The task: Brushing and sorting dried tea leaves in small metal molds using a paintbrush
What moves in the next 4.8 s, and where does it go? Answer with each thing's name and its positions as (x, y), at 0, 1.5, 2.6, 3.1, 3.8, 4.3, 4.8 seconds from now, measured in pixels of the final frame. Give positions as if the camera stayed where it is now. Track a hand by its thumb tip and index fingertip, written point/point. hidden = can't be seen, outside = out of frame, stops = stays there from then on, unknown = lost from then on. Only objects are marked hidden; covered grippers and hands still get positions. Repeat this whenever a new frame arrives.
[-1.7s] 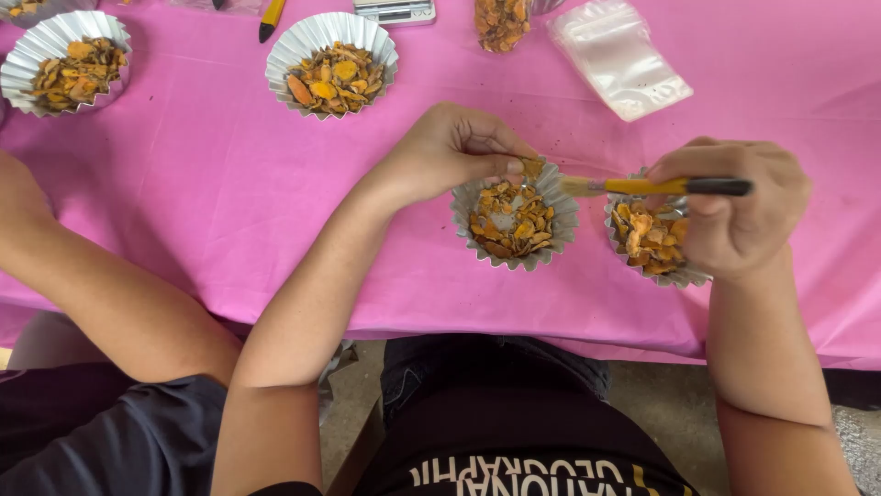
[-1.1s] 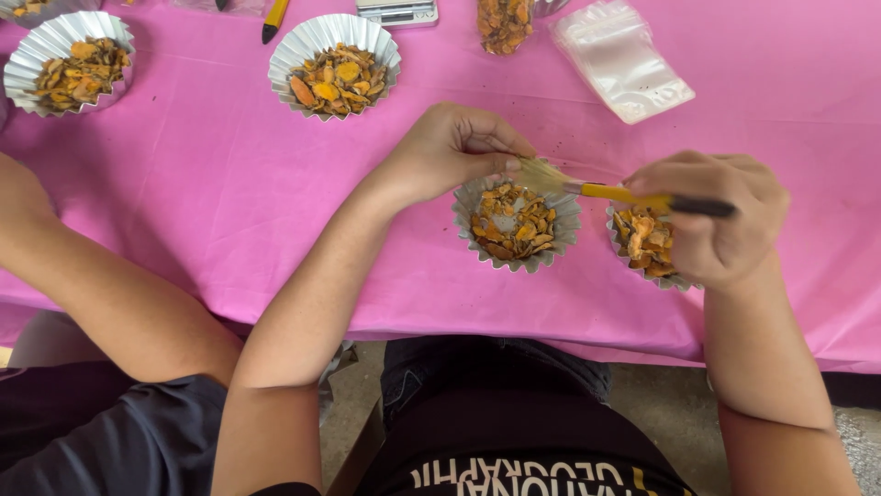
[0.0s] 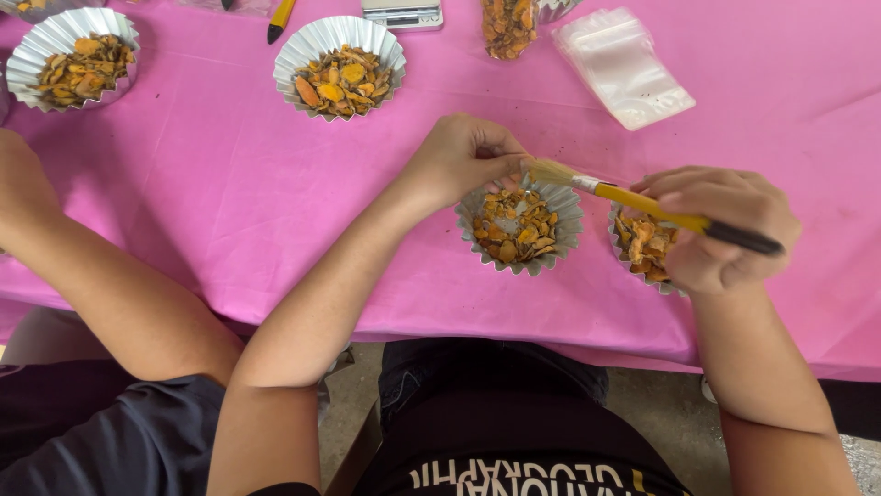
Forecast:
yellow-handled paintbrush: (647, 205) (668, 174) (664, 210) (653, 173) (804, 114) (713, 159) (687, 176)
dried orange-brown slice: (527, 167) (538, 182) (535, 180) (539, 191) hidden hidden hidden
left hand: (524, 161)/(529, 172) (531, 170)/(532, 182) (533, 175)/(536, 191) (541, 177)/(534, 190) (613, 208)/(576, 216) (500, 251)/(495, 238) (499, 253)/(511, 237)
right hand: (730, 245)/(727, 213) (741, 190)/(694, 160) (743, 227)/(684, 197) (721, 188)/(677, 160) outside/(873, 119) (826, 199)/(760, 157) (791, 225)/(734, 178)

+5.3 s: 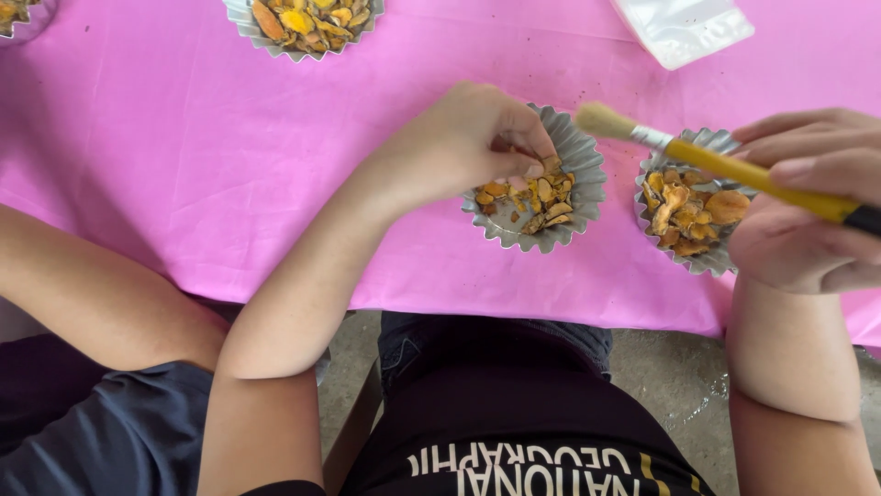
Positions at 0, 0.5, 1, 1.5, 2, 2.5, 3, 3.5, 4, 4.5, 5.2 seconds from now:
yellow-handled paintbrush: (730, 168) (654, 209) (696, 154) (665, 189) (725, 136) (754, 138) (705, 172) (624, 171) (696, 195) (666, 177) (670, 170)
dried orange-brown slice: (549, 165) (541, 145) (542, 160) (542, 152) (548, 154) (549, 154) (545, 132) (551, 90) stops
left hand: (530, 165)/(551, 169) (514, 164)/(553, 138) (523, 172)/(554, 122) (526, 168)/(559, 122) (533, 165)/(544, 150) (535, 159)/(556, 136) (552, 117)/(562, 113) (549, 82)/(549, 74) (546, 82)/(547, 74) (552, 81)/(552, 79) (550, 76)/(544, 82)
right hand: (875, 250)/(783, 174) (719, 245)/(679, 206) (780, 213)/(729, 155) (752, 230)/(702, 169) (807, 190)/(758, 120) (870, 184)/(807, 123) (810, 242)/(746, 168) (692, 226)/(668, 171) (750, 261)/(717, 196) (727, 224)/(708, 170) (732, 224)/(707, 172)

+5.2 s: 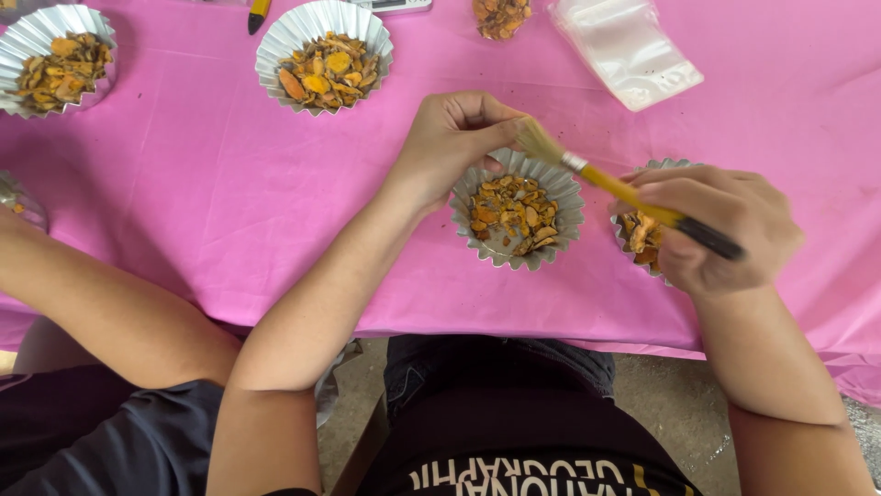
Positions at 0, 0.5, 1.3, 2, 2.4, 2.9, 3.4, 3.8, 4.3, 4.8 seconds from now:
yellow-handled paintbrush: (622, 192) (612, 196) (643, 199) (624, 196) (642, 190) (878, 75) (680, 152) (686, 158) (672, 162) (668, 165)
left hand: (523, 122)/(520, 127) (525, 124)/(524, 127) (524, 127)/(522, 129) (528, 121)/(525, 123) (540, 120)/(537, 130) (662, 209)/(707, 210) (485, 217)/(505, 189) (489, 213)/(498, 186) (498, 206)/(487, 216) (514, 203)/(530, 186)
right hand: (675, 232)/(653, 192) (676, 229)/(643, 184) (689, 220)/(672, 200) (695, 238)/(667, 202) (708, 223)/(665, 177) outside/(866, 94) (742, 234)/(713, 170) (743, 232)/(718, 171) (730, 234)/(708, 177) (729, 233)/(703, 180)

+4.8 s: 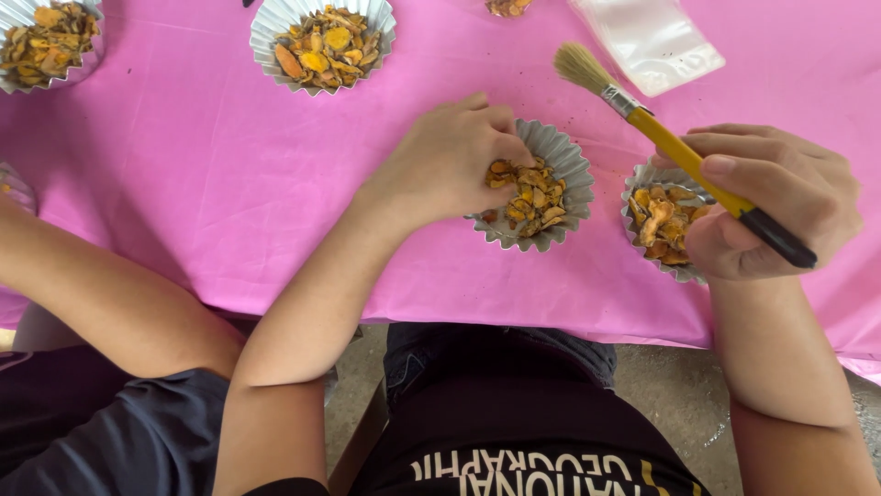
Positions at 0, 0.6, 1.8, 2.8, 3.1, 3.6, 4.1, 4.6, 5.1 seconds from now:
yellow-handled paintbrush: (677, 152) (673, 156) (638, 164) (646, 168) (652, 188) (618, 188) (631, 190) (656, 187) (656, 166)
dried orange slice: (501, 174) (531, 156) (532, 124) (537, 127) (534, 136) (537, 116) (534, 109) (536, 112) (539, 116)
left hand: (514, 189)/(531, 171) (531, 143)/(533, 153) (530, 111)/(530, 71) (535, 117)/(534, 83) (538, 122)/(538, 94) (532, 116)/(530, 96) (530, 112)/(524, 91) (512, 121)/(540, 93) (534, 135)/(545, 112)
right hand: (740, 226)/(715, 168) (734, 234)/(708, 177) (703, 228)/(675, 174) (706, 238)/(678, 180) (712, 249)/(684, 193) (673, 229)/(651, 190) (687, 250)/(664, 195) (728, 237)/(694, 182) (736, 209)/(701, 164)

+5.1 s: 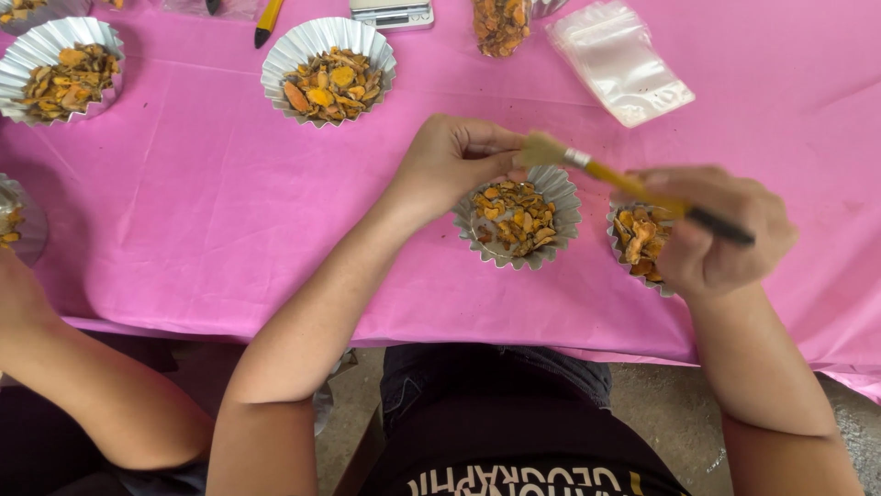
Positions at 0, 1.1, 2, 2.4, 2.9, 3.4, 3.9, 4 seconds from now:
yellow-handled paintbrush: (633, 187) (592, 224) (642, 179) (649, 168) (643, 182) (642, 174) (658, 168) (622, 184)
left hand: (525, 161)/(534, 141) (520, 146)/(525, 121) (531, 155)/(538, 131) (527, 150)/(536, 128) (532, 154)/(540, 128) (531, 150)/(539, 128) (534, 158)/(542, 136) (530, 151)/(540, 126)
right hand: (704, 224)/(673, 185) (649, 261)/(616, 216) (695, 240)/(665, 189) (710, 241)/(681, 189) (705, 244)/(681, 195) (705, 228)/(678, 188) (726, 229)/(695, 177) (683, 231)/(653, 187)

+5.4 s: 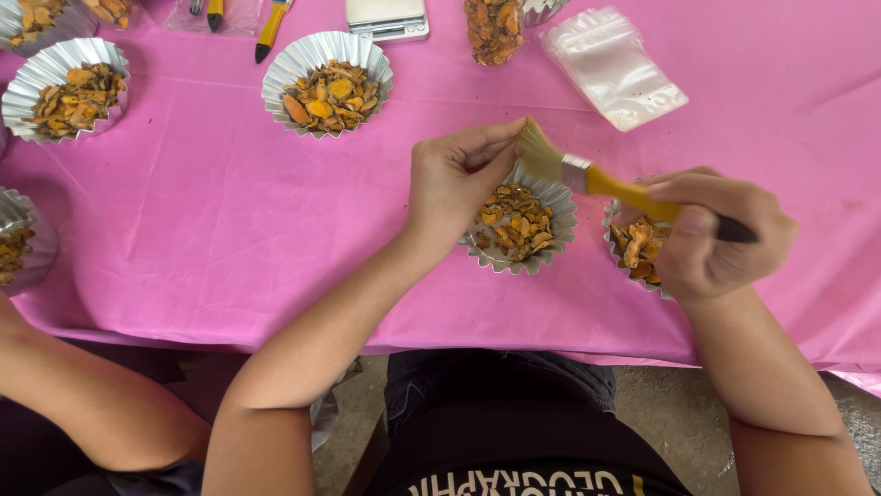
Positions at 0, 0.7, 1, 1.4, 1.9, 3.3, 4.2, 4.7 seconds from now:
yellow-handled paintbrush: (633, 196) (642, 182) (651, 177) (685, 205) (804, 142) (739, 174) (630, 205) (608, 210)
dried orange slice: (524, 134) (523, 139) (523, 133) (545, 133) hidden hidden hidden hidden
left hand: (517, 148)/(521, 122) (520, 147)/(522, 117) (518, 143)/(520, 113) (534, 150)/(546, 129) (612, 203)/(630, 207) (488, 228)/(499, 239) (521, 144)/(515, 154) (519, 136)/(515, 147)
right hand: (707, 214)/(671, 191) (710, 222)/(683, 194) (731, 227)/(702, 197) (779, 213)/(737, 196) outside/(840, 183) (770, 250)/(735, 195) (681, 212)/(660, 185) (665, 265)/(647, 223)

